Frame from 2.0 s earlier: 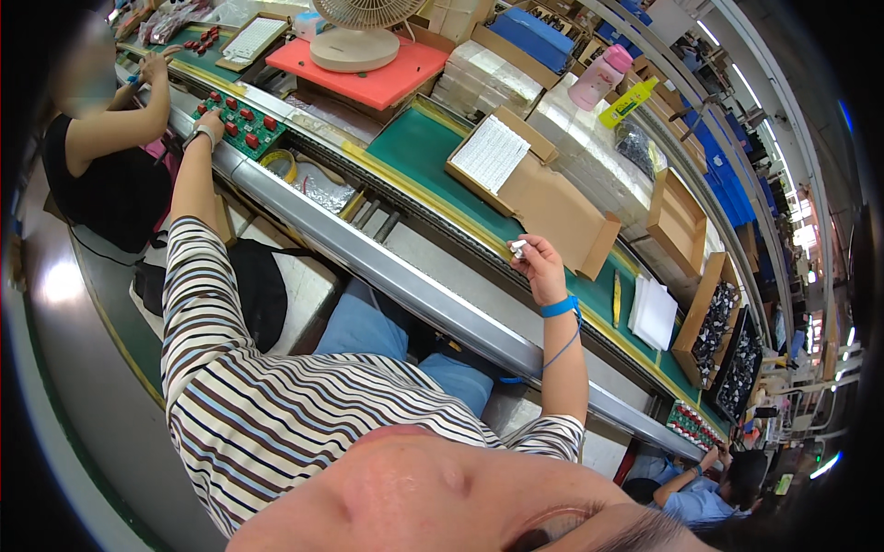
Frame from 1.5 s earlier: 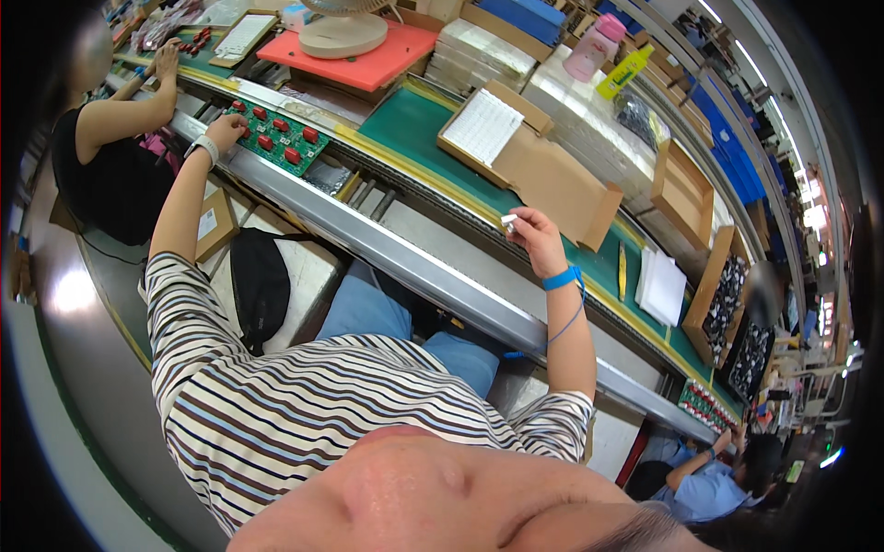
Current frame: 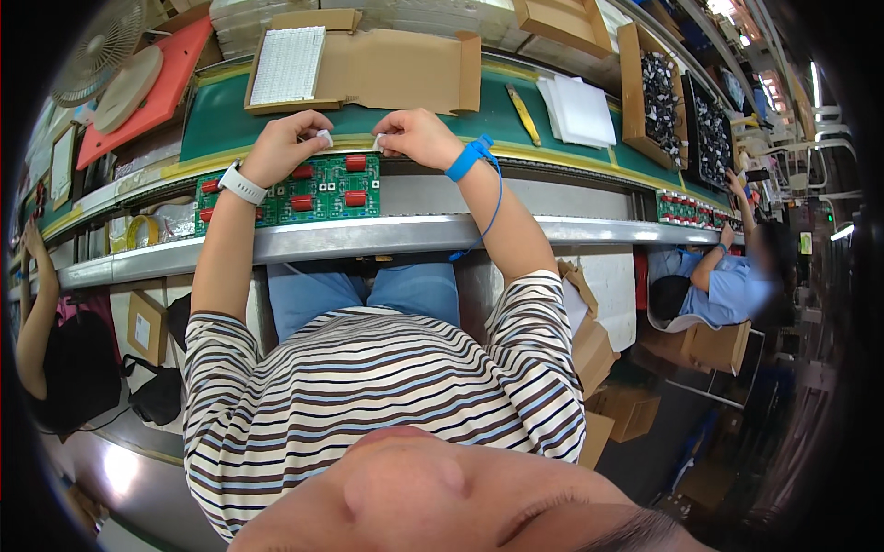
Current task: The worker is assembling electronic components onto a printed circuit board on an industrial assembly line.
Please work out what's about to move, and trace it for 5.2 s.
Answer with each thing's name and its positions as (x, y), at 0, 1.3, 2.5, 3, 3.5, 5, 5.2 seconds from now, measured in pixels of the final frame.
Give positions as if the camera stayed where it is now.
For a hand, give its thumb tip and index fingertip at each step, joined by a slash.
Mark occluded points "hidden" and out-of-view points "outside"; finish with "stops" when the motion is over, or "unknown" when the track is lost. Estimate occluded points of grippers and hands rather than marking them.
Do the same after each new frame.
small white connector: (325, 137) (335, 154) stops
bunch of white connectors: (316, 63) (316, 63) (327, 56) (304, 65) (317, 105) (334, 141) (333, 142)
left hand: (327, 141)/(328, 130) (336, 153)/(331, 147) (311, 112)/(311, 106) (283, 83)/(301, 72) (308, 99)/(316, 104) (285, 155)/(287, 146) (285, 155)/(287, 146)
right hand: (378, 142)/(375, 138) (373, 162)/(368, 148) (318, 61)/(333, 28) (309, 82)/(314, 34) (315, 102)/(326, 80) (324, 153)/(332, 143) (324, 153)/(332, 143)

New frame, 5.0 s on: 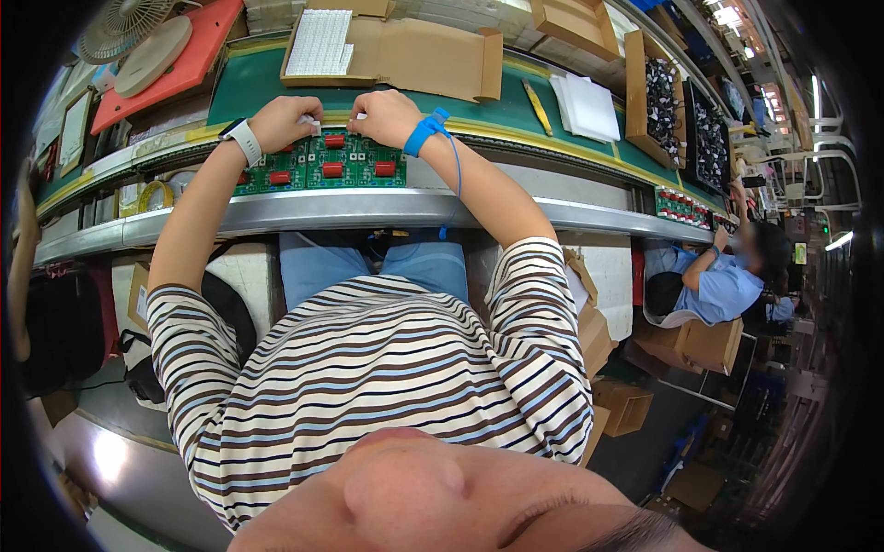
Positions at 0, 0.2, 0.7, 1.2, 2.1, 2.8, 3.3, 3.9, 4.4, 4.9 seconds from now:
bunch of white connectors: (360, 117) (360, 119) (357, 122) (396, 137) (405, 171) (405, 159) hidden hidden (374, 143) (353, 156)
small white connectors: (311, 121) (311, 123) (311, 125) (312, 126) (315, 127) (346, 150) (307, 153) (299, 148) (308, 169) (308, 175)
right hand: (351, 128)/(358, 120) (351, 128)/(358, 120) (349, 130)/(355, 122) (388, 130)/(378, 130) (402, 174)/(404, 164) (381, 173)/(382, 151) (360, 169)/(367, 161) (363, 180)/(364, 167) (368, 149)/(361, 143) (353, 159)/(350, 154)

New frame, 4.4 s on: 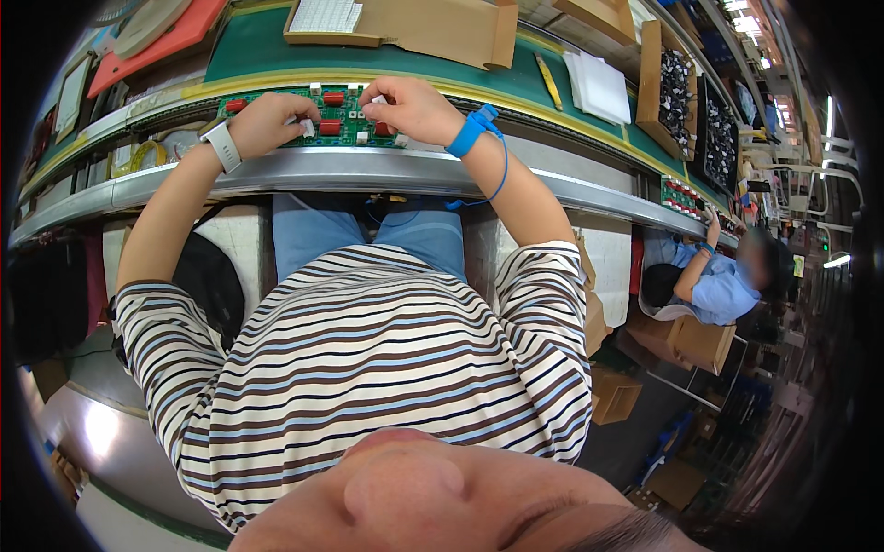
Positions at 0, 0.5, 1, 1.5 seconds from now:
bunch of white connectors: (377, 101) (354, 113) hidden hidden
small white connectors: (305, 127) (305, 133) (309, 135) (289, 118)
right hand: (370, 108)/(363, 102) (353, 117)/(350, 113) (353, 127)/(345, 112) (350, 129)/(344, 114)

